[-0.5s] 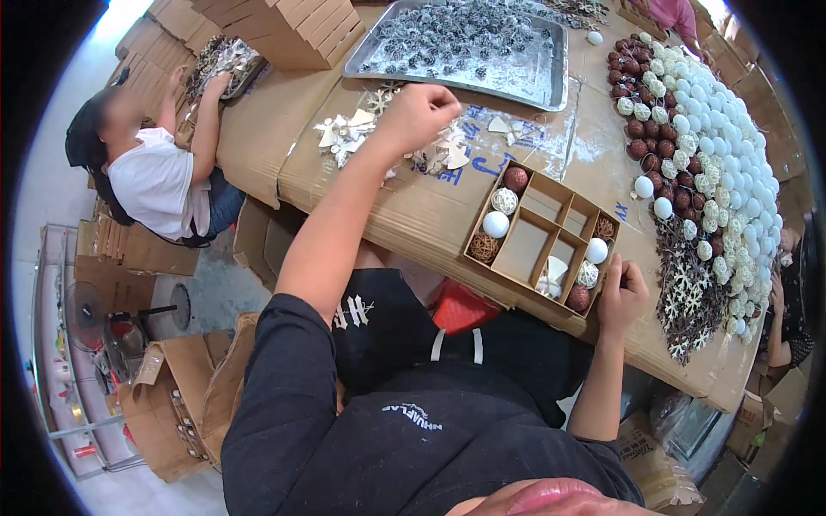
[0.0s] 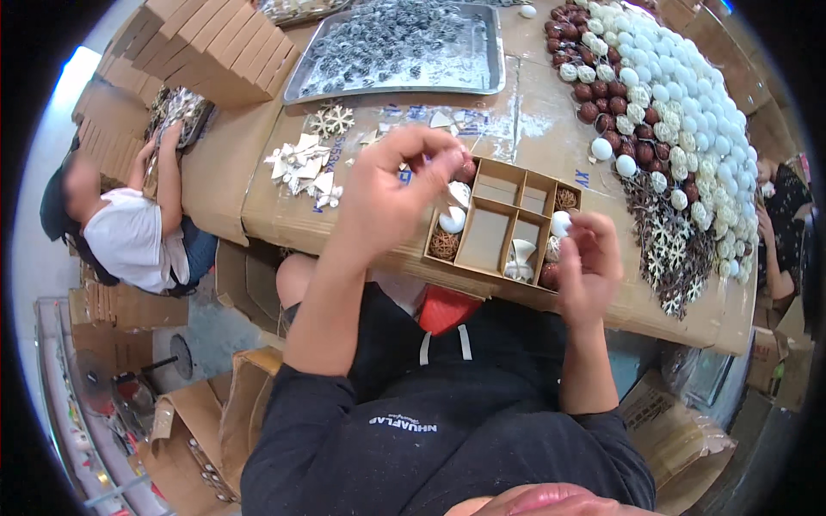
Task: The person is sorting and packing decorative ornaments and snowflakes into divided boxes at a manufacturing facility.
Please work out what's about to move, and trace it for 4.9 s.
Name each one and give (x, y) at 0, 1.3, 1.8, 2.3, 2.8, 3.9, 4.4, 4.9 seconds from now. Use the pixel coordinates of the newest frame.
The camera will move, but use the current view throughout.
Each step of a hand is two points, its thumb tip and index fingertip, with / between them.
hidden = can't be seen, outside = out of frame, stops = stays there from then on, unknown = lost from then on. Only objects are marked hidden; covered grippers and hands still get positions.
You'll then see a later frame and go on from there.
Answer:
white wooden angel ornament: (458, 193) (493, 240) (516, 253) (521, 255) (524, 248) stops
wooden snowflake ornament: hidden hidden hidden hidden hidden hidden (626, 235) (524, 288)
left hand: (452, 158)/(457, 153) (499, 226)/(485, 230) (514, 276)/(518, 223) (514, 286)/(526, 230) (511, 288)/(521, 253) (512, 288)/(520, 253) (543, 283)/(547, 210) (560, 334)/(552, 266)
right hand: (556, 239)/(571, 215) (502, 279)/(502, 267) (548, 244)/(552, 235) (545, 241)/(550, 233) (536, 236)/(533, 226) (655, 205)/(658, 201) (641, 216)/(637, 206) (578, 265)/(568, 252)

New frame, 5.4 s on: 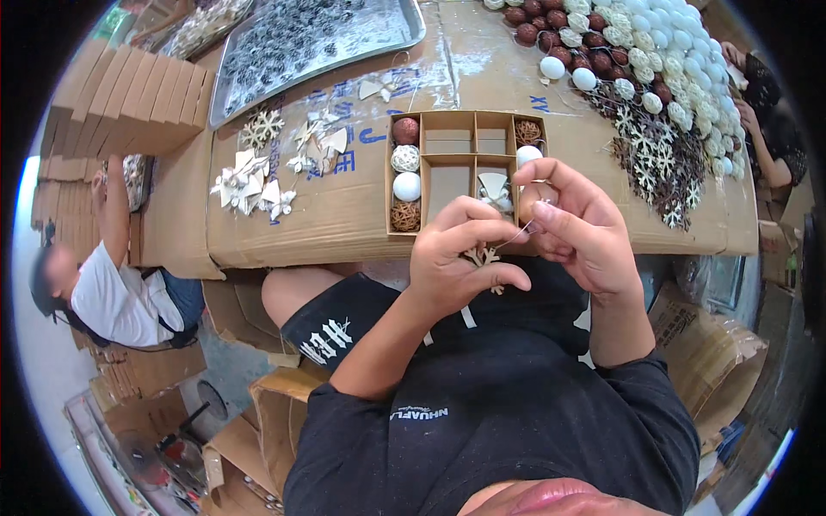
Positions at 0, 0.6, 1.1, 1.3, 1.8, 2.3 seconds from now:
wooden snowflake ornament: (484, 263) (531, 295) (506, 266) (503, 264) (490, 241) (558, 231)
wooden snowflake ornament: hidden hidden (627, 152) (624, 151) (634, 147) (568, 183)
left hand: (529, 286)/(515, 239) (546, 302)/(583, 206) (514, 285)/(566, 233) (514, 285)/(564, 225) (512, 252)/(524, 168) (554, 196)/(547, 104)
right hand: (538, 201)/(521, 178) (546, 199)/(539, 184) (635, 152)/(637, 151) (628, 151)/(632, 152) (656, 131)/(649, 134) (585, 155)/(569, 161)

